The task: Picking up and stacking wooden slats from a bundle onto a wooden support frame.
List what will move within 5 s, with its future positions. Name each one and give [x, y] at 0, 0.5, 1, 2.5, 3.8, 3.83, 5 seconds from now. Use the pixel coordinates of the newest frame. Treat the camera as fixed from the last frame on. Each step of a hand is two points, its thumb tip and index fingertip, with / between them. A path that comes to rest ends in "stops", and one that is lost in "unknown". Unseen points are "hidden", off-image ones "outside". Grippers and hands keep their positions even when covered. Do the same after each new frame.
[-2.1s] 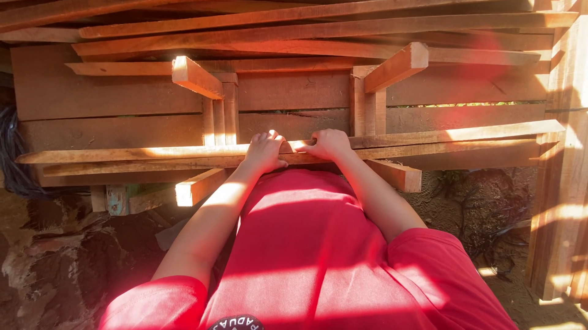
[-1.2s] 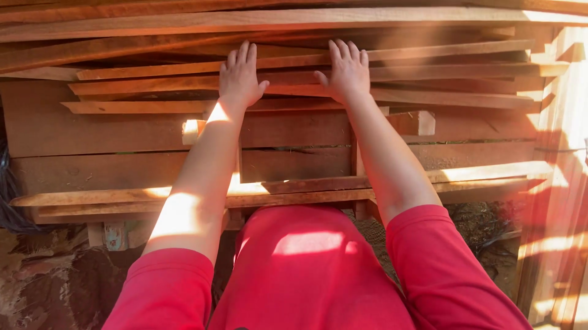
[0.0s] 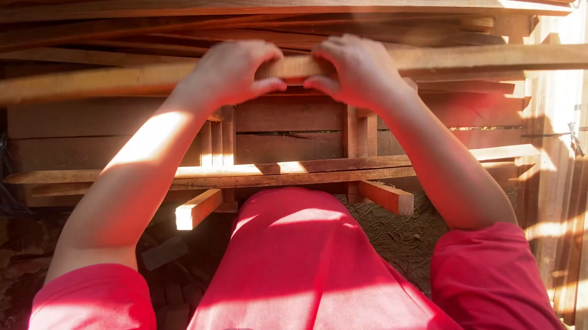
short orange wooden slat: [299, 68] [294, 117] [287, 126] [285, 149] [284, 149] [285, 149] [286, 142]
left hand: [283, 86]/[276, 60] [286, 128]/[283, 115] [283, 133]/[281, 121] [269, 187]/[275, 165] stops
right hand: [310, 82]/[317, 54] [312, 126]/[310, 109] [303, 131]/[303, 119] [296, 148]/[303, 142] [295, 150]/[306, 141] [295, 150]/[306, 141] [292, 141]/[297, 136]

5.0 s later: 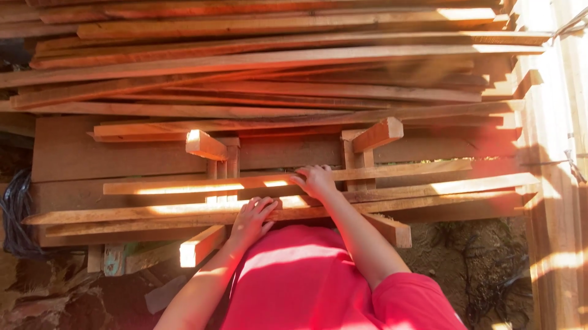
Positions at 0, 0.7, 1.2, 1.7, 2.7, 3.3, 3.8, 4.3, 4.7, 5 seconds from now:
short orange wooden slat: [287, 180] [288, 191] stops
dark-streaked brown wooden slat: [308, 120] [308, 120] [308, 120] [308, 120] [291, 95] [301, 169] [299, 160] [298, 166] [295, 179] [299, 179]
left hand: [271, 224]/[277, 203] [273, 222]/[277, 202] [279, 207]/[272, 190] [273, 150]/[267, 142] [249, 108]/[245, 89] [268, 180]/[265, 173] [276, 169]/[276, 158] [285, 175]/[272, 160] [287, 205]/[269, 170] [272, 224]/[275, 190]
right hand: [292, 179]/[297, 174] [295, 192]/[299, 186] [294, 192]/[301, 188] [312, 135]/[319, 124] [318, 103]/[320, 85] [339, 174]/[339, 161] [329, 165]/[324, 152] [295, 164]/[303, 160] [294, 179]/[300, 172] [294, 179]/[300, 172]

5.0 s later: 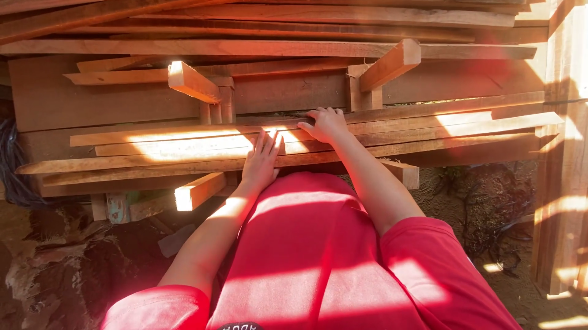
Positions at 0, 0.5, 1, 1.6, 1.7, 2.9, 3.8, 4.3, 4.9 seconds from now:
dark-streaked brown wooden slat: [305, 124] [302, 124] [307, 107] [303, 113] [303, 116] [305, 100] [305, 125] stops
right hand: [300, 123]/[306, 116] [298, 125]/[310, 118] [303, 117]/[309, 105] [294, 116]/[302, 110] [294, 119]/[303, 113] [302, 107]/[305, 103] [297, 126]/[302, 123] [291, 131]/[305, 123] [289, 128]/[302, 121]

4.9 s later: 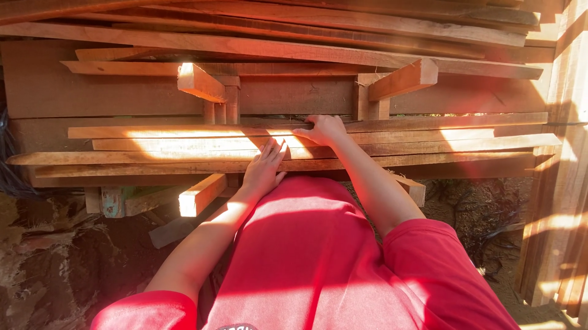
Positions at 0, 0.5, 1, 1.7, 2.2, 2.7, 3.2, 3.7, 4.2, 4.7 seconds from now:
long pale wooden slat: hidden hidden hidden outside outside [305, 89] [288, 94] [284, 103] [284, 111] [287, 129]
left hand: [284, 175]/[285, 145] [290, 172]/[285, 143] [285, 84]/[285, 76] outside outside [261, 107]/[260, 80] [266, 106]/[266, 89] [282, 97]/[272, 97] [279, 119]/[271, 106] [278, 135]/[276, 124]
right hand: [293, 131]/[306, 124] [292, 129]/[306, 122] [305, 64]/[308, 62] outside [346, 5]/outside [364, 105]/[381, 89] [340, 100]/[334, 79] [311, 100]/[322, 98] [306, 118]/[321, 104] [312, 137]/[316, 121]

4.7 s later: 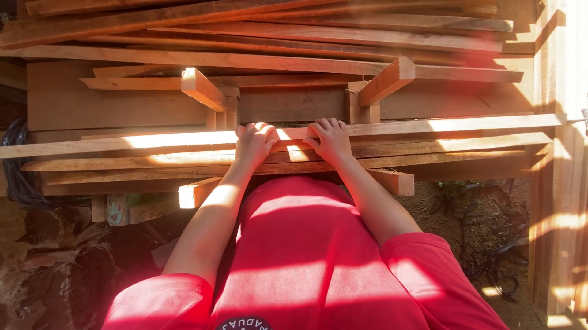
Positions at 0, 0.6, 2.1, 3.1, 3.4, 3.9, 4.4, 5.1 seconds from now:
long pale wooden slat: [283, 135] [284, 141] [285, 164] [285, 164] [282, 166] [280, 167] [278, 168] [283, 160]
left hand: [275, 141]/[273, 131] [278, 144]/[269, 134] [278, 173]/[272, 164] [279, 177]/[276, 158] [278, 175]/[275, 159] [282, 175]/[279, 159] [285, 174]/[282, 160] [272, 92]/[265, 84]
right hand: [307, 141]/[310, 125] [302, 139]/[311, 133] [307, 170]/[313, 163] [306, 171]/[306, 155] [305, 168]/[306, 155] [283, 130]/[295, 126] [290, 136]/[300, 133] [302, 88]/[311, 79]

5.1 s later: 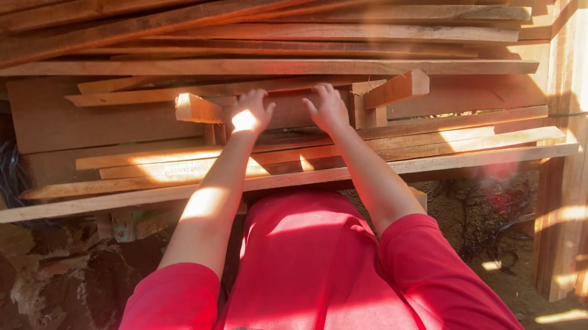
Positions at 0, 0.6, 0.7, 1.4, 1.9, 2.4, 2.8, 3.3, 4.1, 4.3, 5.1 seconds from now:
long tan wooden slat: [269, 67] [272, 67] [272, 67] [274, 78] [288, 69] [290, 133] [288, 116] [276, 122] [283, 151] [281, 162] [282, 172]
left hand: [272, 105]/[265, 96] [249, 82]/[242, 63] [247, 85]/[242, 65] [248, 81]/[249, 72] [249, 77]/[245, 67] [266, 138]/[248, 141] [274, 119]/[275, 108] [269, 117]/[264, 127] [273, 161]/[268, 145] [274, 170]/[267, 156] [274, 179]/[267, 164]
right hand: [305, 102]/[314, 91] [317, 80]/[321, 60] [317, 80]/[319, 57] [331, 76]/[333, 71] [324, 79]/[355, 69] [323, 139]/[342, 137] [323, 114]/[326, 101] [298, 121]/[310, 116] [302, 159]/[308, 142] [300, 169]/[307, 154] [302, 177]/[308, 162]

